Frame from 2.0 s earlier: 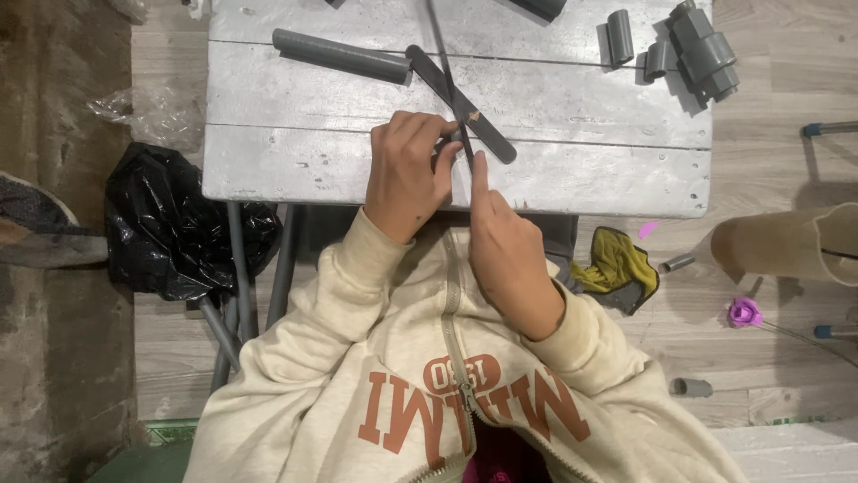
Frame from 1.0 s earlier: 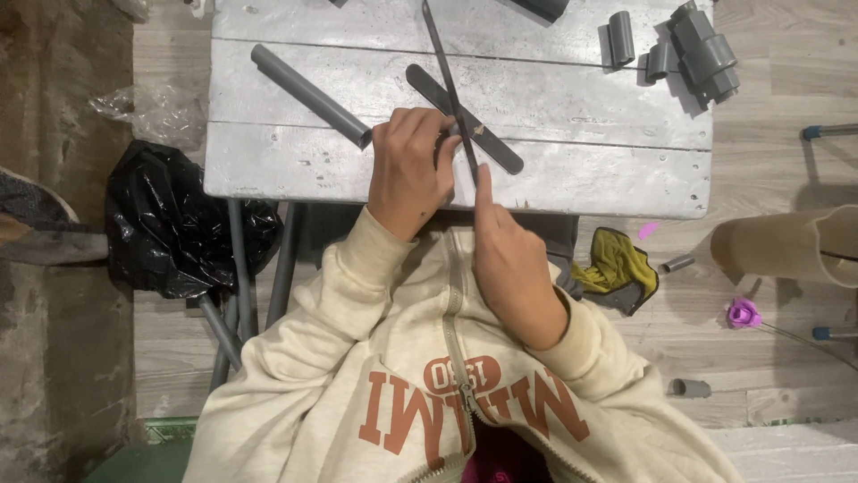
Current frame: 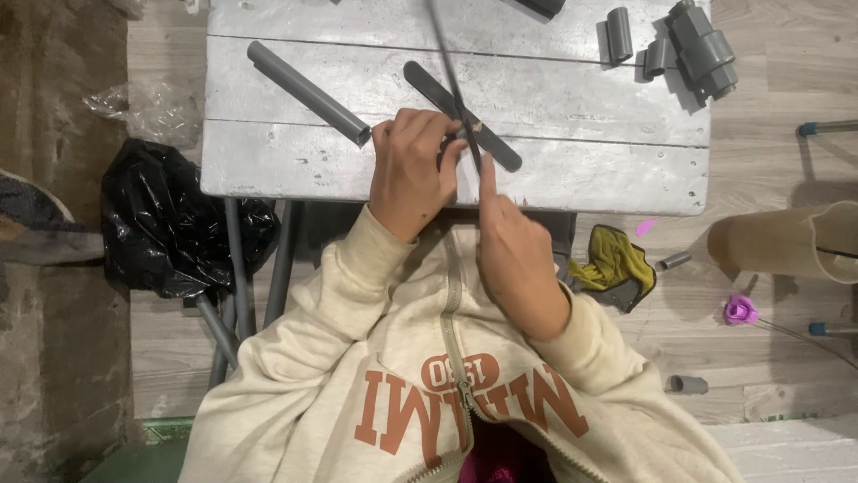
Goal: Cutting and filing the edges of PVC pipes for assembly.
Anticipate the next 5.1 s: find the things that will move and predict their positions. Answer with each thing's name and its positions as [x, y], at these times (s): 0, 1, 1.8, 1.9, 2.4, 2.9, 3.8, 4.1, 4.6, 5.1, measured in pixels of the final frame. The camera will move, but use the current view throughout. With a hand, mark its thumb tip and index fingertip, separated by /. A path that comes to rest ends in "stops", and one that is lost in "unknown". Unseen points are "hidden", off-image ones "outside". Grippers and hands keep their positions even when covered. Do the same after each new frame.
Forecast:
hacksaw blade with taped handle: [459, 102] [464, 134] [462, 124] [462, 126] [485, 102] [540, 71] [602, 59] [583, 61] [458, 61] [490, 87]
small gray PVC pipe piece: [452, 136] [442, 126] [438, 118] [438, 120] [439, 126] [443, 135] [465, 161] [465, 162] [456, 151] [443, 135]
flat black nail file: [463, 115] [463, 115] [463, 115] [463, 115] [463, 115] [463, 115] [463, 115] [463, 115] [467, 110] [516, 90]
left hand: [459, 144]/[456, 131] [447, 134]/[442, 122] [447, 124]/[437, 108] [445, 126]/[437, 107] [446, 134]/[439, 110] [448, 138]/[445, 115] [471, 177]/[473, 142] [469, 178]/[472, 146] [465, 161]/[467, 132] [453, 144]/[448, 123]
right hand: [498, 223]/[496, 155] [510, 250]/[506, 185] [525, 244]/[515, 180] [520, 242]/[517, 180] [534, 225]/[535, 167] [556, 177]/[539, 157] [486, 170]/[520, 152] [480, 170]/[514, 154] [512, 137]/[535, 117] [539, 188]/[532, 147]

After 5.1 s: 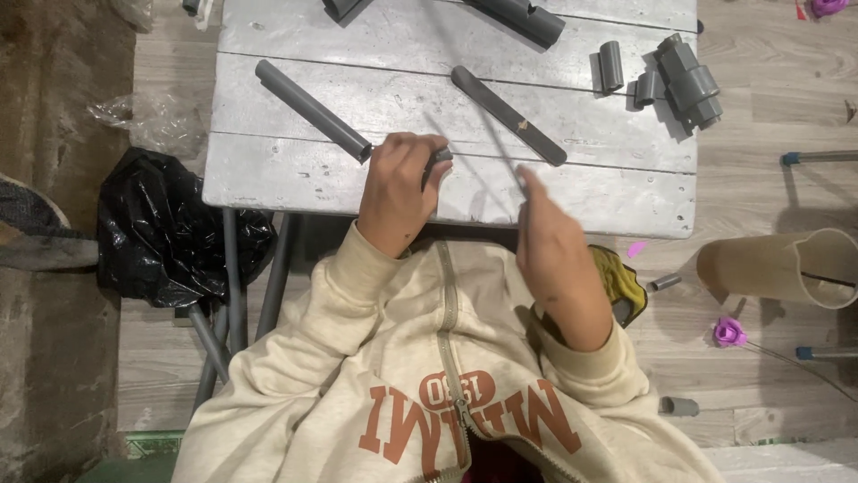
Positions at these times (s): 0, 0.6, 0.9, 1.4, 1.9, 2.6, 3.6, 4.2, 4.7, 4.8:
hacksaw blade with taped handle: [483, 114] [455, 155] [452, 148] [448, 144] [448, 139] [456, 155] [443, 135] [451, 134] [444, 129] [445, 128]
right hand: [529, 209]/[522, 171] [506, 267]/[498, 186] [502, 268]/[497, 184] [496, 254]/[489, 179] [495, 256]/[488, 180] [500, 270]/[497, 192] [498, 250]/[486, 177] [503, 222]/[497, 183] [483, 228]/[479, 175] [486, 230]/[481, 174]

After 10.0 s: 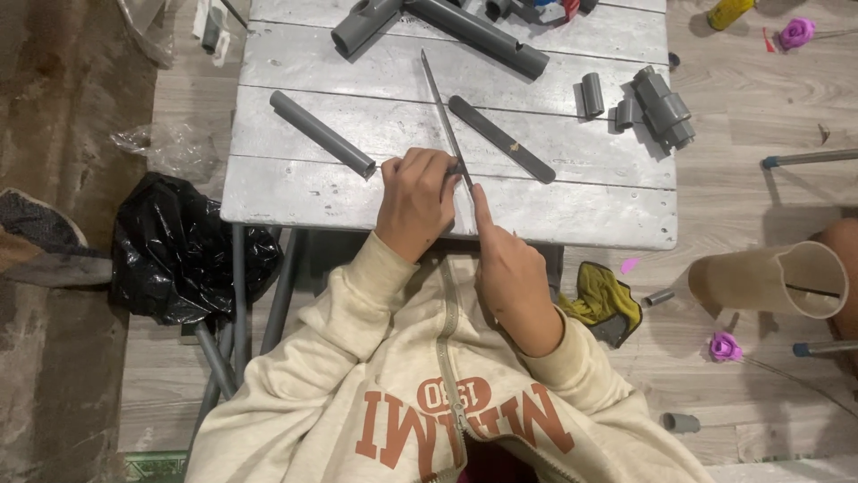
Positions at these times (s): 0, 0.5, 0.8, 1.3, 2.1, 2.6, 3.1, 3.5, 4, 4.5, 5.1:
hacksaw blade with taped handle: [454, 141] [452, 133] [454, 132] [452, 140] [463, 172] [451, 144] [454, 152] [460, 164] [456, 152] [453, 142] [448, 135]
right hand: [492, 253]/[484, 187] [482, 238]/[480, 176] [484, 240]/[483, 175] [490, 248]/[486, 183] [498, 285]/[495, 219] [487, 256]/[481, 192] [489, 262]/[484, 197] [499, 281]/[491, 209] [489, 263]/[487, 197] [491, 255]/[484, 186] [484, 250]/[477, 178]

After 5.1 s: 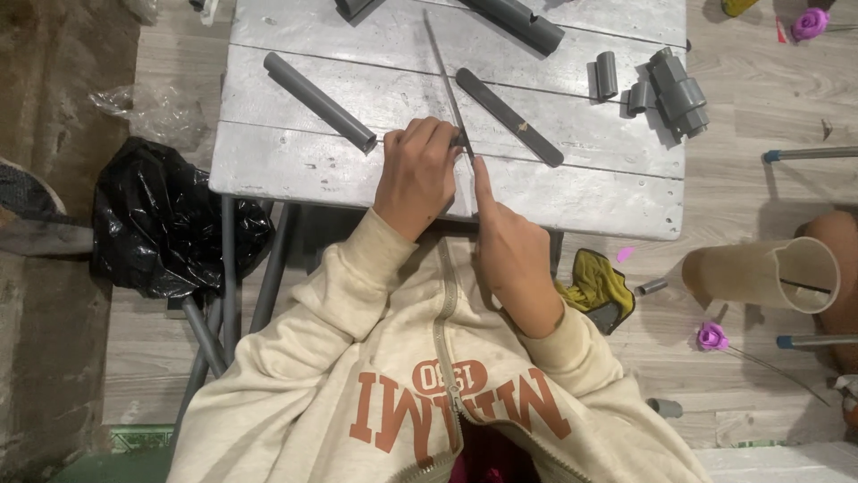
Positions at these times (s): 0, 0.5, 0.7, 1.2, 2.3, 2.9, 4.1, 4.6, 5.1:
hacksaw blade with taped handle: [457, 110] [459, 122] [465, 127] [464, 130] [462, 114] [458, 113] [461, 127] [464, 133] [465, 134]
right hand: [488, 232]/[485, 157] [498, 242]/[493, 169] [502, 248]/[497, 173] [504, 246]/[495, 178] [493, 229]/[492, 161] [495, 225]/[489, 161] [502, 237]/[495, 173] [504, 241]/[497, 178] [500, 239]/[497, 183]

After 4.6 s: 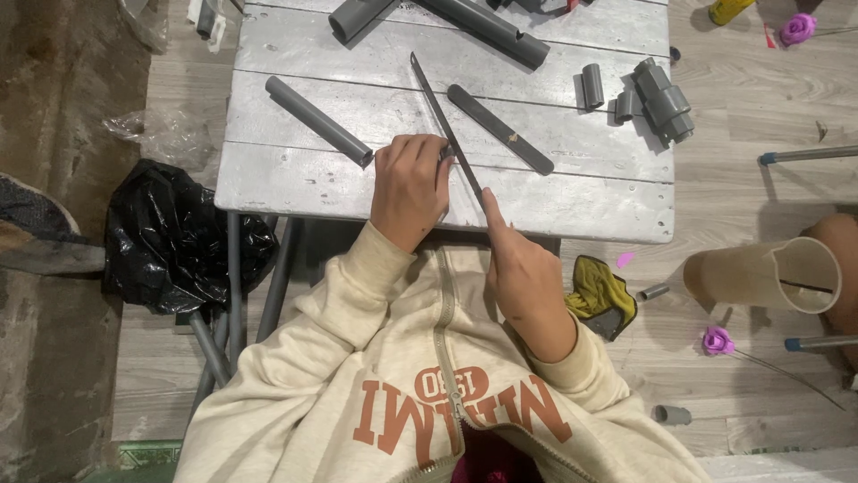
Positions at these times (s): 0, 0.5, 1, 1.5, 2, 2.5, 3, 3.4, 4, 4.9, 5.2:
hacksaw blade with taped handle: [457, 146] [458, 148] [458, 147] [457, 145] [453, 146] [460, 145] [452, 129] [453, 132] [452, 133] [457, 138] [463, 132]
right hand: [501, 249]/[491, 188] [497, 248]/[491, 193] [491, 253]/[486, 191] [492, 253]/[488, 192] [492, 253]/[488, 190] [499, 255]/[492, 188] [491, 242]/[486, 178] [492, 246]/[486, 180] [491, 249]/[482, 181] [501, 219]/[491, 175] [512, 220]/[501, 179]

